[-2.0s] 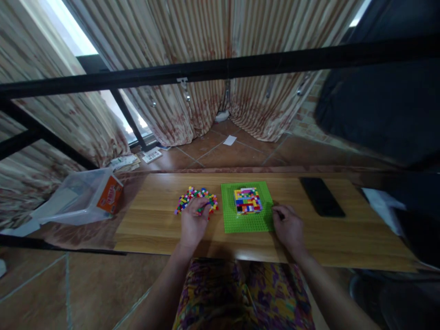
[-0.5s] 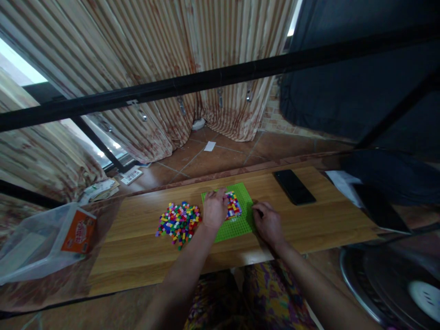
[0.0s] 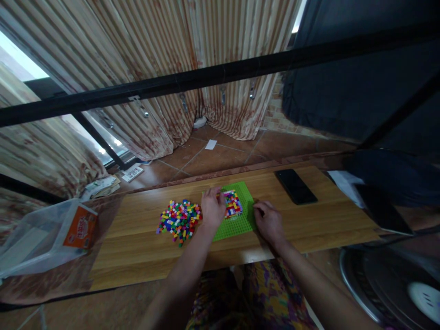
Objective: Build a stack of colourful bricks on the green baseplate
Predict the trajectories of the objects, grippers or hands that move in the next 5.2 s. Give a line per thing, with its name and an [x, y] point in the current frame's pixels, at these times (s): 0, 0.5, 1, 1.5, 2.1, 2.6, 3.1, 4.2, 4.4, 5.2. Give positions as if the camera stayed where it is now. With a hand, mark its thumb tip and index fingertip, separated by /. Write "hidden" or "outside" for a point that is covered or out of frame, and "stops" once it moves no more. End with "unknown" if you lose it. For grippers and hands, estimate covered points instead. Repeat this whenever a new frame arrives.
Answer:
left hand: [222, 194]/[223, 190] [228, 193]/[230, 193] [217, 195]/[220, 191] [185, 241]/[187, 237] [192, 239]/[195, 234] [196, 240]/[192, 238] [194, 240]/[195, 237] [182, 228]/[185, 229] [181, 226]/[186, 225] [181, 226]/[184, 222]

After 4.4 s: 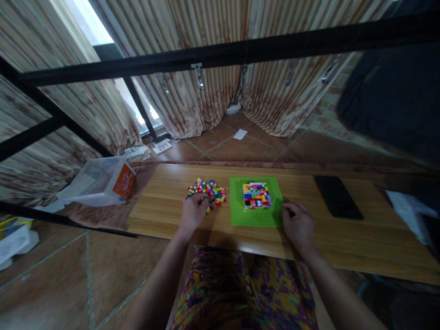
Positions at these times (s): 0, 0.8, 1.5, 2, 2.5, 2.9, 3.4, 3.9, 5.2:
small red brick: hidden hidden hidden [210, 197] [235, 189] [256, 185] hidden hidden hidden
left hand: [206, 201]/[210, 202] [207, 201]/[209, 199] [203, 198]/[207, 193] [211, 197]/[209, 194] [236, 193]/[239, 189] [252, 187]/[258, 187] [252, 187]/[258, 187] [252, 188]/[259, 188] [202, 211]/[206, 206]

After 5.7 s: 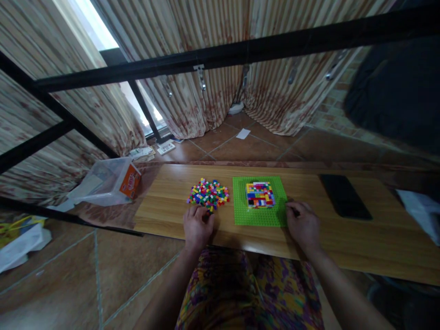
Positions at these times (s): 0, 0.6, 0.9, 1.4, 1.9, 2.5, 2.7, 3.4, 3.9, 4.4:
small yellow brick: hidden [217, 212] [216, 209] [215, 205] hidden hidden hidden [226, 207] stops
left hand: [211, 215]/[208, 212] [213, 216]/[217, 210] [216, 214]/[219, 213] [217, 207]/[218, 204] [216, 204]/[217, 206] [213, 209]/[217, 208] [215, 209]/[216, 205] [213, 209]/[218, 209] [216, 210]/[216, 205] [235, 201]/[239, 199]

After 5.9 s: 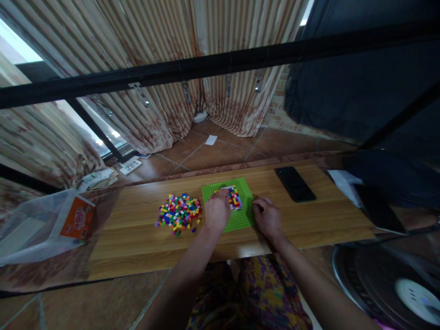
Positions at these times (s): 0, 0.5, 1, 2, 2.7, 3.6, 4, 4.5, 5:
small purple brick: [194, 230] [194, 230] [194, 230] [194, 231] [220, 200] hidden hidden hidden hidden
left hand: [225, 198]/[228, 194] [226, 203]/[232, 194] [224, 205]/[232, 192] [192, 233]/[196, 232] [218, 203]/[224, 199] [225, 197]/[227, 194] [226, 199]/[230, 198] [219, 201]/[224, 193] [191, 227]/[197, 222]

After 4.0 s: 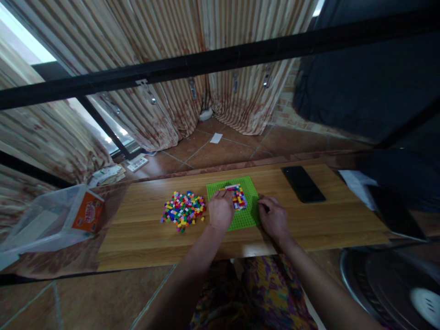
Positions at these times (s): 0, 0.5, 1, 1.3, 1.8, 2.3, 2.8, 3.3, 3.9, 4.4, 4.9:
left hand: [230, 197]/[234, 196] [224, 199]/[228, 191] [195, 225]/[201, 219] [203, 221]/[203, 219] [212, 212]/[215, 213] [231, 196]/[234, 198] [234, 195]/[235, 194] [232, 198]/[237, 196] [234, 202]/[238, 194] [228, 209]/[233, 196] [195, 224]/[194, 220]

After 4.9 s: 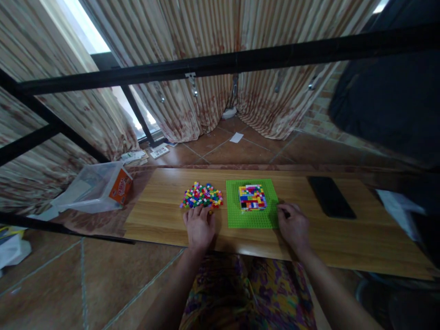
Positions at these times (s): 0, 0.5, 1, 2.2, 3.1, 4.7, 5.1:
left hand: [212, 215]/[211, 210] [213, 215]/[212, 213] [220, 211]/[223, 212] [243, 188]/[246, 188] [243, 186]/[246, 188] unknown

